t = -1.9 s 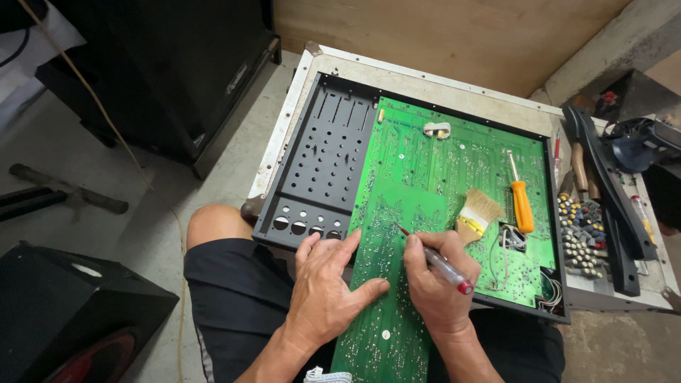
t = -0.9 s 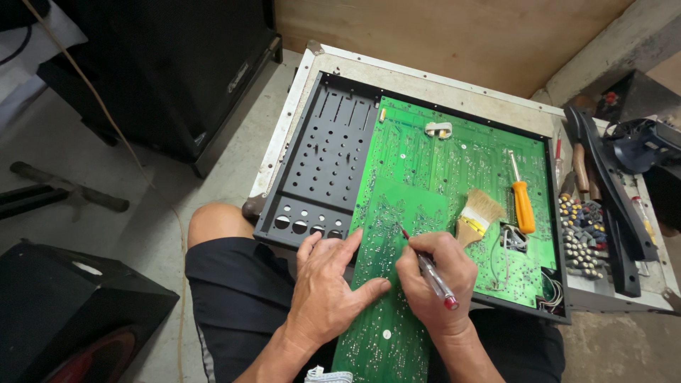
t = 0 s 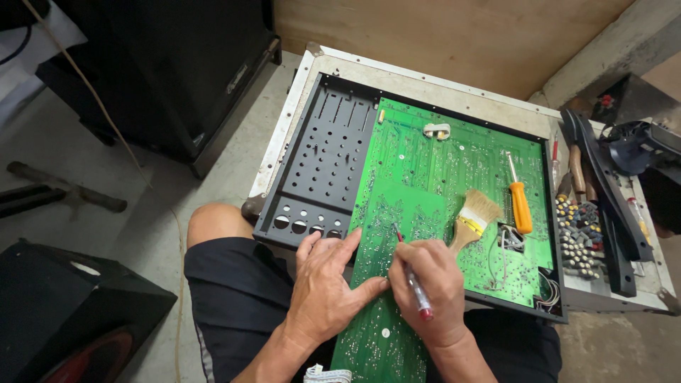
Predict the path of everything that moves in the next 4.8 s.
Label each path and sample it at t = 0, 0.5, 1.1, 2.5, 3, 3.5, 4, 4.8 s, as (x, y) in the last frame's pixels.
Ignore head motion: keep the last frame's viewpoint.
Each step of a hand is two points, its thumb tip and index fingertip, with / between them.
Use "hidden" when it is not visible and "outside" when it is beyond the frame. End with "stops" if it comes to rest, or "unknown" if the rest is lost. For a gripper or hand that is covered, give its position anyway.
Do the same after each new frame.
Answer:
red and clear tester screwdriver: (411, 274) (421, 273) (418, 273) (428, 274) (431, 272) stops
left hand: (386, 285)/(359, 231) (384, 287)/(358, 231) (383, 286)/(357, 231) (384, 286)/(358, 230) (384, 286)/(358, 230) (383, 287)/(355, 230) outside/(426, 363) outside/(463, 372)
right hand: (395, 256)/(400, 249) (405, 253)/(410, 251) (400, 256)/(404, 247) (408, 255)/(414, 251) (410, 252)/(415, 248) stops

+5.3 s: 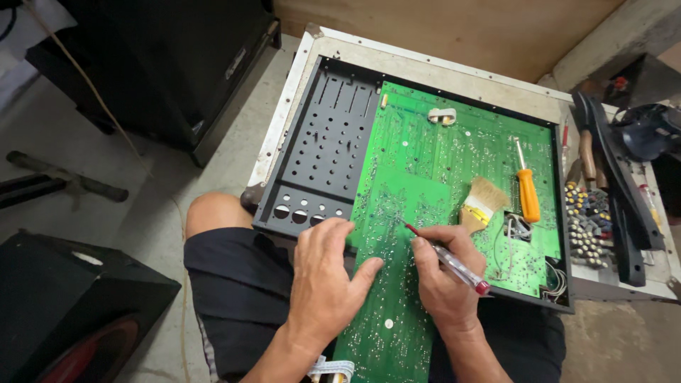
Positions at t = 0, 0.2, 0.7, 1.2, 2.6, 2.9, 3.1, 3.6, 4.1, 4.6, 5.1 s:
red and clear tester screwdriver: (443, 255) (442, 253) (457, 235) (452, 231) (437, 248) (429, 249) (428, 250) (416, 252) (419, 253) (414, 258) (411, 264)
left hand: (376, 264)/(348, 224) (379, 264)/(357, 228) (380, 263)/(361, 233) (379, 262)/(363, 234) (387, 274)/(362, 233) stops
right hand: (418, 239)/(424, 234) (418, 237)/(424, 232) (431, 223)/(433, 218) (427, 220)/(427, 219) (412, 232)/(419, 229) (406, 235)/(414, 230) (405, 234)/(412, 230) (397, 239)/(404, 233) (401, 233)/(409, 225) (397, 244)/(401, 238) (391, 247)/(396, 236)

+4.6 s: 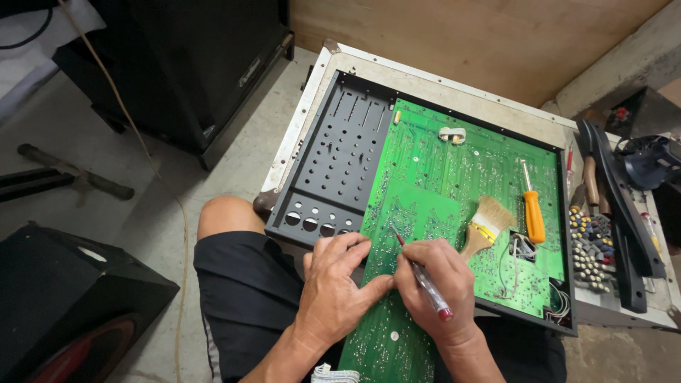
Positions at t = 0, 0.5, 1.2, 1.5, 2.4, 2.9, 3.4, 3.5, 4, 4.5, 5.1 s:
red and clear tester screwdriver: (419, 272) (416, 278) (420, 269) (412, 273) (418, 272) (421, 274) (417, 273) (416, 273) (426, 271) (414, 268) (437, 263)
right hand: (403, 258)/(408, 251) (397, 259)/(404, 250) (402, 253)/(410, 248) (396, 259)/(401, 248) (398, 253)/(406, 249) (404, 256)/(409, 249) (399, 256)/(404, 246) (399, 258)/(402, 246) (405, 250)/(413, 247) (402, 254)/(405, 242) (424, 251)/(431, 245)

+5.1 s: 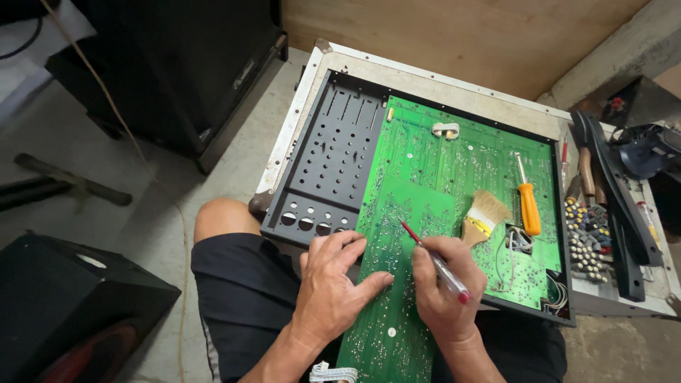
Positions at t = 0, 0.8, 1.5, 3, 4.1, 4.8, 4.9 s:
red and clear tester screwdriver: (434, 259) (418, 263) (407, 268) (421, 255) (422, 279) (418, 283) (418, 284)
right hand: (421, 247)/(428, 241) (406, 254)/(413, 250) (393, 263)/(397, 251) (406, 248)/(417, 241) (414, 277)/(418, 262) (410, 280)/(413, 267) (409, 280)/(412, 267)

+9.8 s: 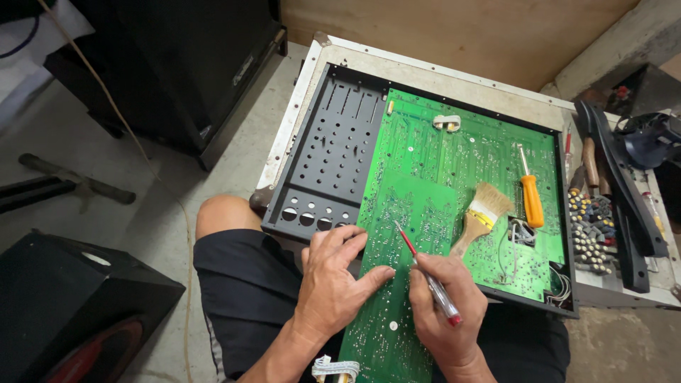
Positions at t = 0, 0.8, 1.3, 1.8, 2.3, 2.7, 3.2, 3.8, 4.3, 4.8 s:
left hand: (390, 275)/(369, 237) (391, 276)/(369, 224) stops

